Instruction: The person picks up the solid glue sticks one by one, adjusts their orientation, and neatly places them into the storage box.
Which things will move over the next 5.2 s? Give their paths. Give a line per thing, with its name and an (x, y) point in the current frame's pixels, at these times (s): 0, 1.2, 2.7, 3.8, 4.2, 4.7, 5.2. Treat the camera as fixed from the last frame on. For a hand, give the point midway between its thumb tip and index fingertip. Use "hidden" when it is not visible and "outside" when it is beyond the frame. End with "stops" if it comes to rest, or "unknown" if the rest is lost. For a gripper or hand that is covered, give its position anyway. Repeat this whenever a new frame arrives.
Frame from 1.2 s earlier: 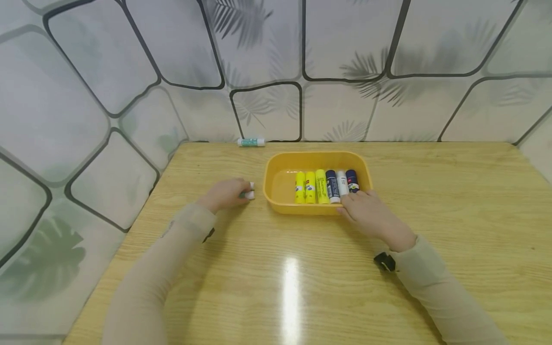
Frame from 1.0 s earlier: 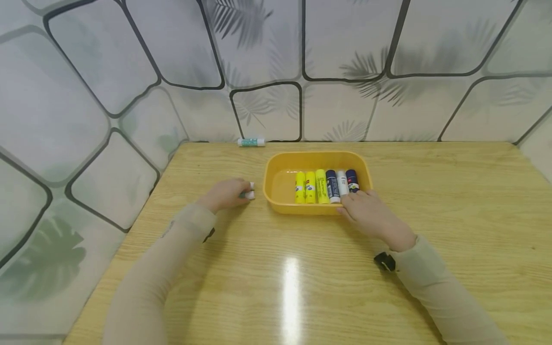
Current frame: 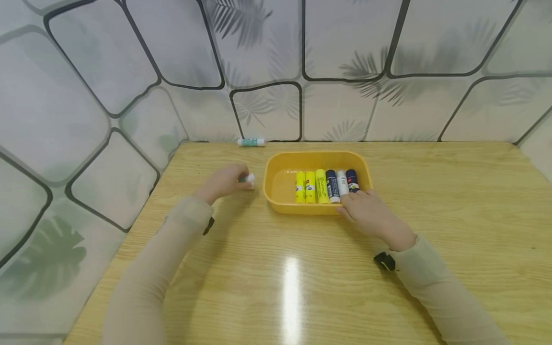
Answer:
small teal and white glue stick: (247, 179) (274, 168) (288, 187) (293, 191) stops
left hand: (250, 182) (276, 158) (289, 176) (291, 183) stops

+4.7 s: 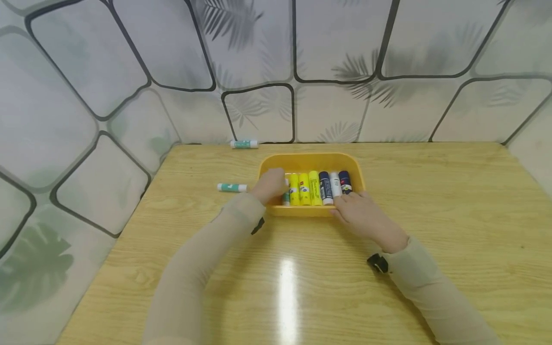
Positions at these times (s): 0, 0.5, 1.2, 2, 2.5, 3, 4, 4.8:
small teal and white glue stick: (232, 188) (232, 188) (232, 188) (232, 188) (232, 188) (237, 188) (239, 189) (235, 162)
left hand: (286, 187) (286, 187) (279, 172) (248, 169) (244, 178) (244, 189) (244, 190) (241, 163)

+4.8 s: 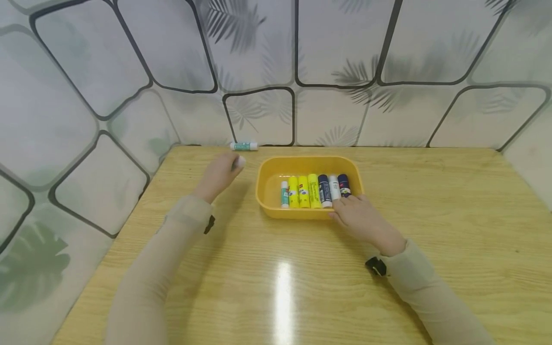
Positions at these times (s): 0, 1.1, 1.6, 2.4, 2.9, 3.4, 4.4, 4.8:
small teal and white glue stick: (238, 164) (269, 171) (274, 187) (276, 196) stops
left hand: (241, 164) (270, 161) (278, 176) (279, 183) (279, 186) stops

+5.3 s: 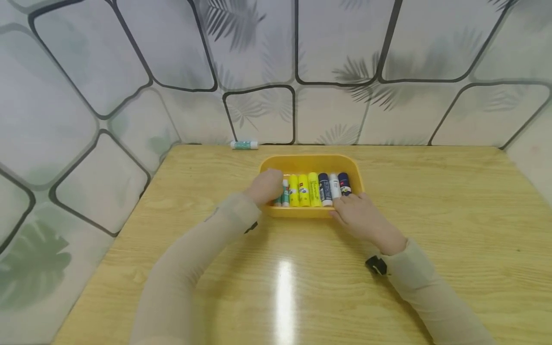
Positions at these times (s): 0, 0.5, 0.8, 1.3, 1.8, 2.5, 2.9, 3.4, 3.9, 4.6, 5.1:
larger teal and white glue stick: (244, 145) (244, 145) (244, 145) (244, 145) (244, 145) (254, 145) (254, 145) (253, 147) (253, 151) (253, 160) (251, 168)
left hand: (280, 188) (279, 187) (278, 187) (272, 173) (252, 158) (249, 147) (250, 147) (248, 149) (248, 151) (250, 164) (248, 172)

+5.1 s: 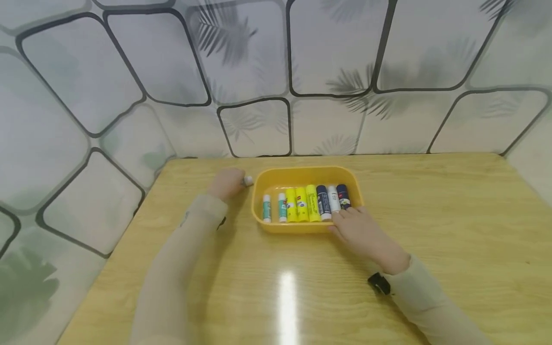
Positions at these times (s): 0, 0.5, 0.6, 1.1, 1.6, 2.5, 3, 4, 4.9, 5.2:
larger teal and white glue stick: (247, 180) (245, 187) (244, 188) (240, 175) (250, 163) (274, 191) (273, 192) (273, 198) (273, 203) (274, 203)
left hand: (245, 184) (242, 193) (242, 194) (240, 182) (250, 157) (277, 181) (272, 180) (276, 186) stops

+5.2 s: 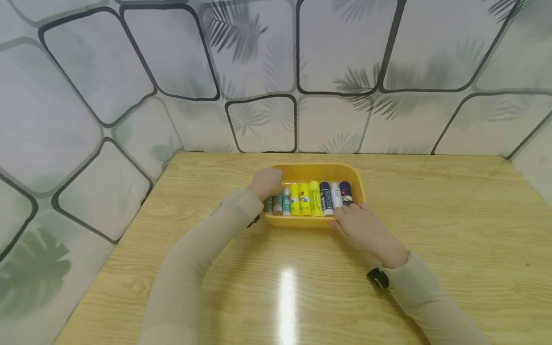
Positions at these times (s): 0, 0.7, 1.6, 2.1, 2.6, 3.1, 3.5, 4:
left hand: (280, 186) (283, 190) (280, 222) stops

